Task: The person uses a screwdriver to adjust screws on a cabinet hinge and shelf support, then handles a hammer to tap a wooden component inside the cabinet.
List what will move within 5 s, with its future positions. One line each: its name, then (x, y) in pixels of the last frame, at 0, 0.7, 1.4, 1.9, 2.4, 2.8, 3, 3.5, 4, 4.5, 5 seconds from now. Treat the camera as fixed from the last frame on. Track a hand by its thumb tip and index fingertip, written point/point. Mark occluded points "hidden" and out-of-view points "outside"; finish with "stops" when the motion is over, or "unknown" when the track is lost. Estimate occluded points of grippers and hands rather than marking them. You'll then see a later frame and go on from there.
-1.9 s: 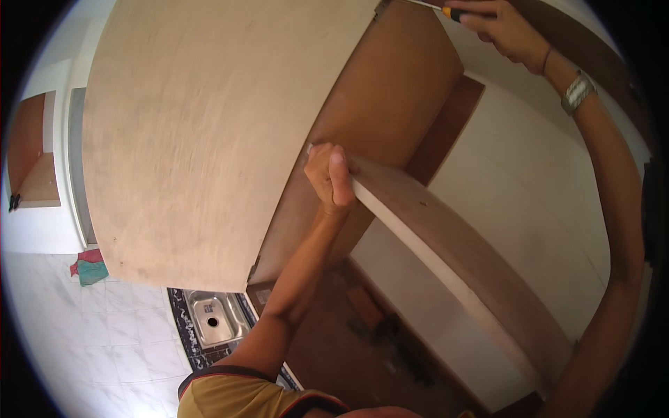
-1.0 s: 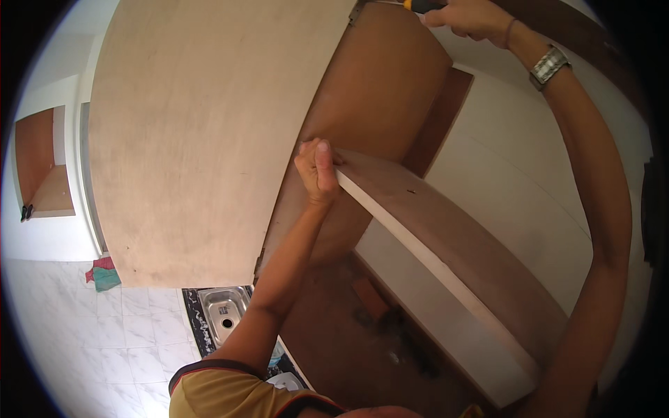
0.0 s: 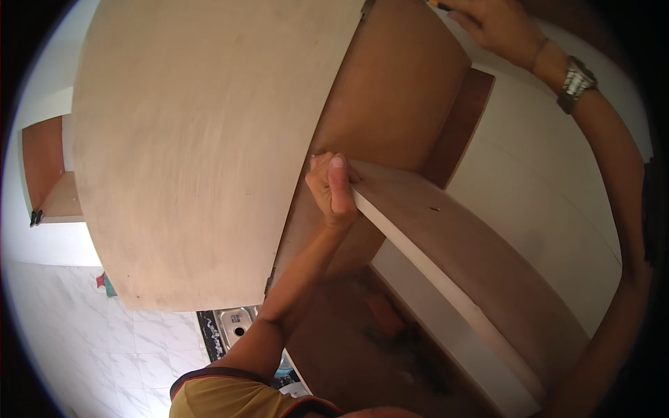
black and yellow screwdriver: (435, 3) (465, 85) (440, 233) (470, 88) hidden hidden hidden hidden outside outside (449, 3)
left hand: (339, 155)/(351, 178) (343, 159)/(352, 179) (383, 3)/outside outside outside outside outside (380, 234)/(397, 189) (400, 248)/(374, 204) (391, 243)/(364, 201) (396, 249)/(371, 203)
right hand: (459, 15)/(444, 3) (487, 122)/(469, 105) (464, 261)/(443, 251) (487, 114)/(472, 88) outside outside (473, 3)/outside outside (458, 4)/outside (462, 12)/outside (457, 3)/outside

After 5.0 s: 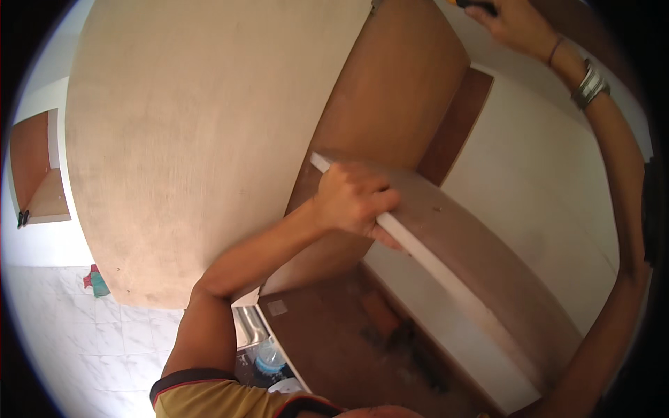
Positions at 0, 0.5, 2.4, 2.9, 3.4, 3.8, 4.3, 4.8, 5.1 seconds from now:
black and yellow screwdriver: (460, 3) hidden hidden hidden hidden (577, 363) (576, 365) (555, 394) (514, 413)
wooden cabinet door with cream handle: (199, 141) (199, 141) (182, 231) (206, 293) (395, 248) (428, 235) (431, 217) (470, 211) (440, 221)
left hand: (401, 245)/(375, 199) (397, 244)/(374, 198) (90, 217)/(100, 213) (177, 376)/(183, 365) (291, 386)/(302, 388) (309, 387)/(314, 393) (317, 393)/(324, 394) stops
right hand: (468, 3)/outside (514, 14)/(503, 11) unknown

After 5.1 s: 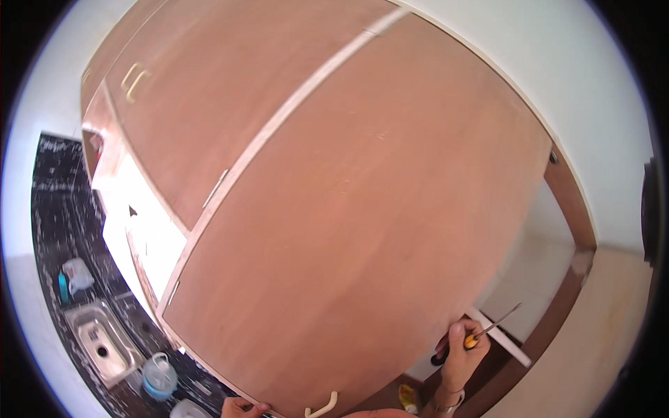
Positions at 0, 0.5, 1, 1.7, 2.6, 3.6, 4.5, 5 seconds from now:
black and yellow screwdriver: (471, 341) (465, 335) (469, 336) (494, 306) (465, 303) (479, 310) (484, 307) (437, 339)
wooden cabinet door with cream handle: (361, 225) (349, 229) (353, 229) (310, 290) (310, 290) (310, 290) (310, 290) (307, 298)
left hand: (267, 404)/(269, 407) (270, 405)/(270, 400) (269, 406)/(274, 399) (272, 406)/(275, 403) (255, 395)/(253, 406) (157, 304)/(168, 293) (161, 308)/(171, 298) (215, 385)/(206, 361)
right hand: (459, 321)/(455, 329) (454, 319)/(441, 324) (465, 317)/(446, 321) (481, 304)/(469, 287) (444, 307)/(440, 275) (452, 319)/(454, 290) (449, 321)/(452, 290) (413, 354)/(419, 323)

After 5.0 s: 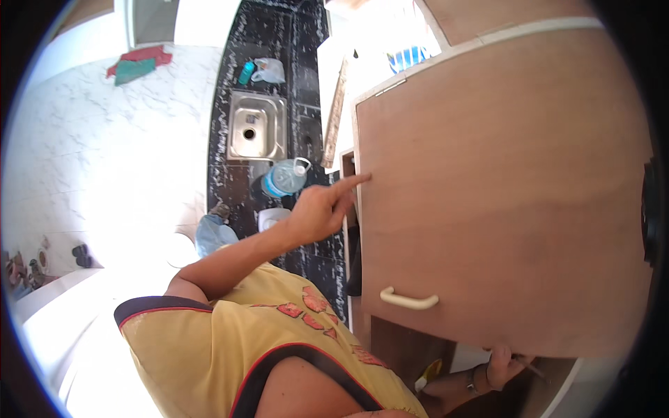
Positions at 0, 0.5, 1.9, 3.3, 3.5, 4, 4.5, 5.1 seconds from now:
black and yellow screwdriver: (523, 363) (449, 326) (460, 267) hidden hidden hidden hidden hidden
wooden cabinet door with cream handle: (507, 199) (352, 64) hidden hidden hidden hidden hidden hidden
left hand: (346, 197)/(363, 172) (288, 182)/(287, 174) (389, 141)/(395, 132) unknown
right hand: (500, 350)/(532, 332) (421, 330)/(434, 302) (448, 291)/(474, 267) unknown

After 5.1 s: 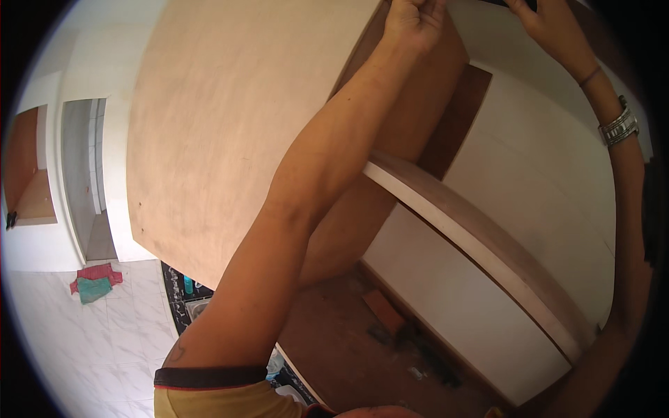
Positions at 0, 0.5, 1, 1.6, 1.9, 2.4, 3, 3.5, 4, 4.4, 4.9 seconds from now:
black and yellow screwdriver: (495, 2) outside (467, 0) outside (466, 8) outside outside outside outside (470, 4) (471, 5)
right hand: outside outside (504, 20)/outside (504, 12)/outside (507, 28)/(495, 7) (497, 22)/outside (495, 6)/outside outside outside (492, 4)/outside (498, 4)/(480, 1)

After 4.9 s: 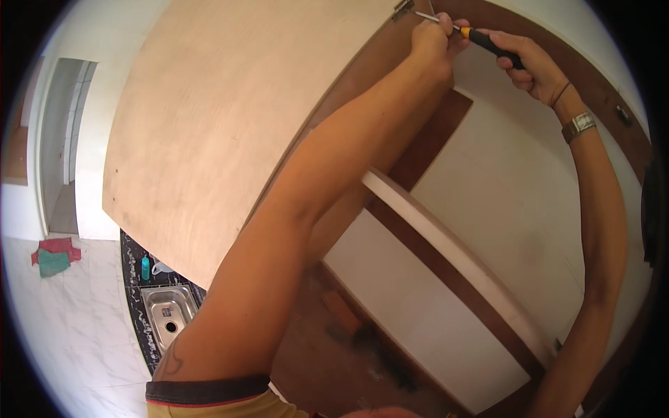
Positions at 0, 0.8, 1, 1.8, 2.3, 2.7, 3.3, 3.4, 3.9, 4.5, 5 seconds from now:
black and yellow screwdriver: (466, 32) (468, 26) (465, 21) (455, 25) (457, 28) (459, 39) (464, 27) (467, 24) (471, 21) (461, 17) (464, 28)
left hand: (442, 13)/(445, 15) (448, 9)/(453, 9) (445, 8)/(452, 9) (427, 10)/(431, 9) (426, 11)/(431, 10) (426, 21)/(432, 22) (439, 6)/(450, 9) (439, 6)/(450, 10) (438, 11)/(444, 9) (433, 3)/(439, 3) (437, 7)/(443, 8)
right hand: (491, 35)/(475, 31) (490, 37)/(476, 12) (484, 14)/(474, 17) (479, 49)/(463, 28) (481, 36)/(470, 26) (482, 61)/(467, 36) (490, 39)/(472, 15) (492, 30)/(477, 17) (497, 26)/(483, 20) (478, 21)/(467, 16) (482, 28)/(472, 22)

